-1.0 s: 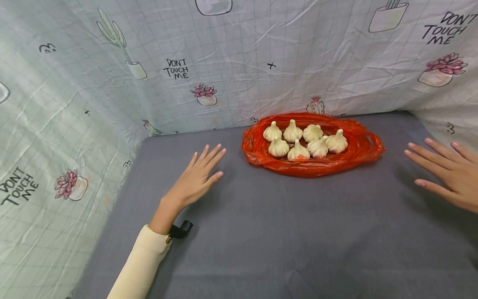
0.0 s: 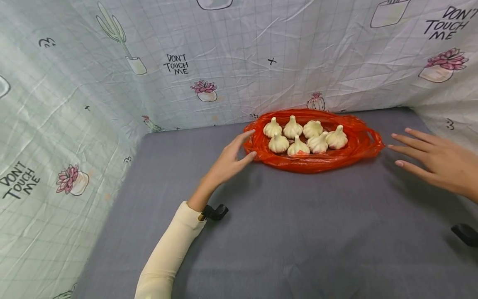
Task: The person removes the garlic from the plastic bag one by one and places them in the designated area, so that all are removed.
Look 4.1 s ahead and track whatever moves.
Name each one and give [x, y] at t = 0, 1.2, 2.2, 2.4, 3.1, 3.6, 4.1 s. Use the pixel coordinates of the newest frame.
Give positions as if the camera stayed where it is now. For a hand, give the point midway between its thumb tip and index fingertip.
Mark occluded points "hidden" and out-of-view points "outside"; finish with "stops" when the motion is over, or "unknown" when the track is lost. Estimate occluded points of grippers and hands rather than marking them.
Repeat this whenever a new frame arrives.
left hand: [255, 141] [266, 140] [268, 137] [268, 137] [271, 135] [270, 133] [277, 136]
right hand: [393, 157] [364, 134] [357, 142] [357, 142] [358, 139] [354, 138] [358, 137]

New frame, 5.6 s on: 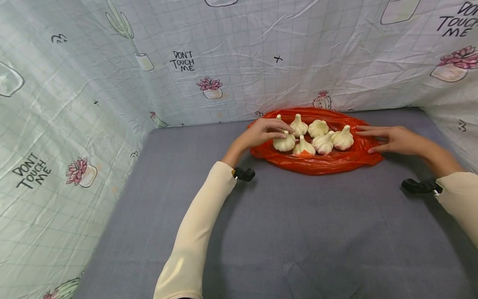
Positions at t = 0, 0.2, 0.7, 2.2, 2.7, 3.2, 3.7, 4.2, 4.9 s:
white garlic bulb: [284, 143] [279, 141] [267, 142] [235, 151] [225, 149] [215, 143] [205, 136] [192, 133] [186, 130]
left hand: [289, 135] [285, 133] [271, 134] [233, 141] [224, 141] [213, 134] [203, 128] [191, 124] [183, 124]

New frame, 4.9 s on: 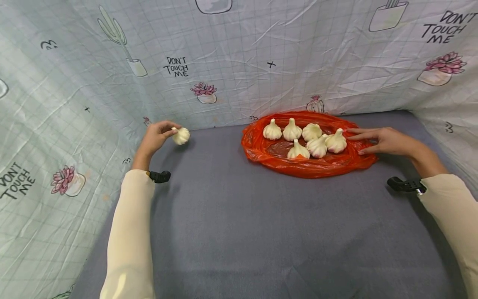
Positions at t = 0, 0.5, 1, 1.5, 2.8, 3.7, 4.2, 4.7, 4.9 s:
left hand: [177, 129] [178, 133] [179, 132] [201, 117] [240, 131] [273, 137] [290, 142] [298, 143] [300, 145]

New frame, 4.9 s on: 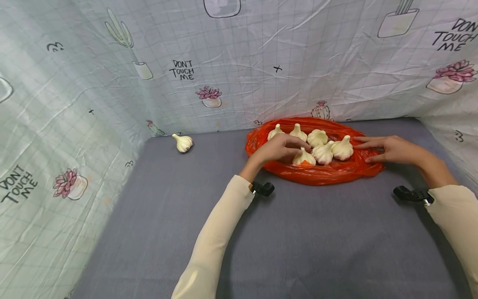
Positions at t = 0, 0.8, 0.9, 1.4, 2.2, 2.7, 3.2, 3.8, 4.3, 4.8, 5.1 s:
white garlic bulb: [304, 159] [304, 161] [304, 161] [303, 158] [281, 158] [271, 154] [259, 151] [250, 149] [244, 149] [238, 149] [236, 147]
left hand: [306, 150] [315, 164] [314, 163] [312, 154] [285, 152] [273, 147] [260, 141] [249, 140] [242, 140] [236, 140] [234, 138]

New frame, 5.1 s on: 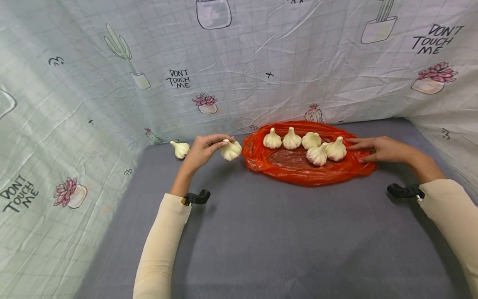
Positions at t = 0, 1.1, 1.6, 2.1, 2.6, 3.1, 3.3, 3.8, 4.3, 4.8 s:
white garlic bulb: [231, 150] [214, 144] [208, 147] [201, 148] [198, 149] stops
left hand: [229, 142] [212, 135] [205, 139] [199, 141] [195, 141] [194, 140] [194, 140] [191, 141] [198, 129] [229, 129]

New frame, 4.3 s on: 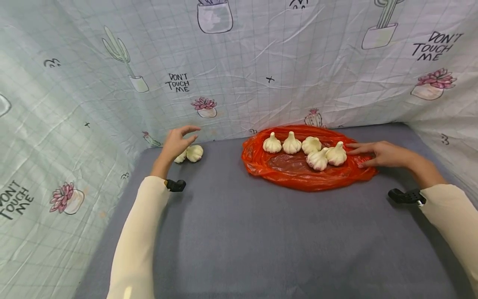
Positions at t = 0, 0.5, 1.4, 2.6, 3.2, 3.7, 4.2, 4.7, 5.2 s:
white garlic bulb: [272, 144] [272, 144] [272, 144] [272, 145] [272, 145] [273, 146] [269, 146] [251, 146] [237, 150]
left hand: [198, 133] [229, 133] [265, 131] [275, 137] [276, 136] [279, 137] [272, 137] [253, 137] [238, 141]
right hand: [353, 161] [353, 161] [352, 161] [356, 161] [358, 164] [359, 167] stops

